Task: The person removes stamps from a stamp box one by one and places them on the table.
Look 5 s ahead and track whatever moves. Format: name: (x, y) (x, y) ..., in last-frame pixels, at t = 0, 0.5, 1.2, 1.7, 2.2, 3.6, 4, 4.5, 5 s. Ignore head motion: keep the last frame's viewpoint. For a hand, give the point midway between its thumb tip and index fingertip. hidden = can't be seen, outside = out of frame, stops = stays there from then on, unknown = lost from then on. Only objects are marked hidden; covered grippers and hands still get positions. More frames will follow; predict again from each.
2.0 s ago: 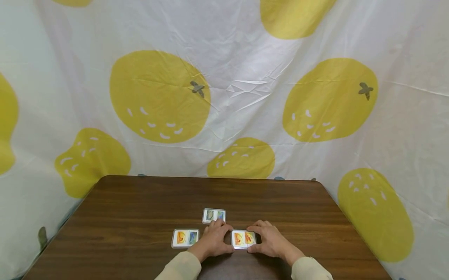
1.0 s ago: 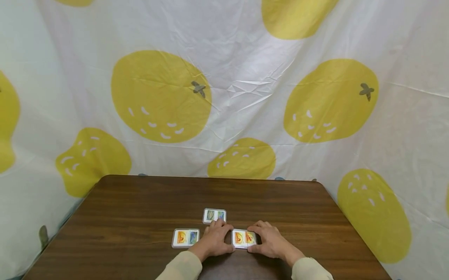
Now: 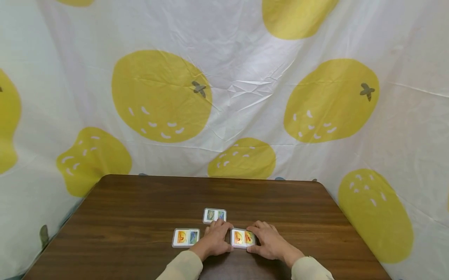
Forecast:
clear plastic lid: (243, 238) (241, 241) (250, 232) (271, 233) (277, 236) (283, 238) stops
right hand: (246, 234) (246, 235) (255, 228) (275, 228) (280, 231) (285, 229) (272, 226) (257, 229) (255, 230)

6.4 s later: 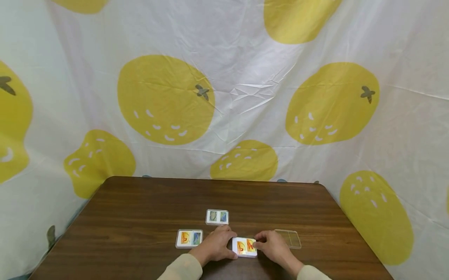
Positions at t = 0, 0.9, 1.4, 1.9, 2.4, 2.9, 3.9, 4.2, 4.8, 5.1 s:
yellow stamp with red streaks: (251, 245) (252, 244) (253, 243) (253, 243) (252, 243) (253, 244) (255, 259) (255, 266) (255, 272) (256, 271)
right hand: (255, 236) (257, 235) (257, 235) (257, 234) (257, 234) (257, 236) (259, 250) (259, 256) (259, 261) (260, 261)

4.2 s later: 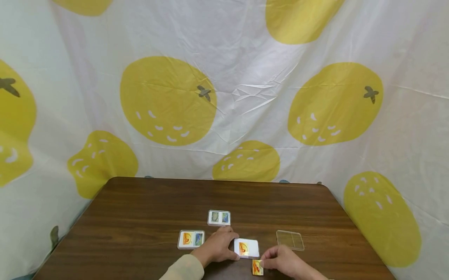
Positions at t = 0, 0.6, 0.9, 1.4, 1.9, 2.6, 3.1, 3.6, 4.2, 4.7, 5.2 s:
right hand: (261, 257) (261, 263) (262, 262) (262, 265) (262, 265) (260, 259) (258, 247) (257, 236) (257, 232) (254, 233) (250, 236)

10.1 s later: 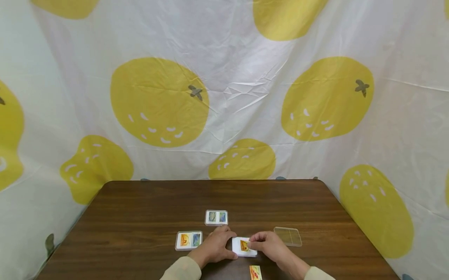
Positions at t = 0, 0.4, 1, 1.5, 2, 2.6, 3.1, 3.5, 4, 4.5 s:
yellow stamp with orange arch: (245, 246) (245, 259) (241, 272) stops
right hand: (250, 238) (250, 251) (248, 260) (248, 260) (248, 254) (254, 240) (272, 228) (287, 225) (288, 230) (287, 232)

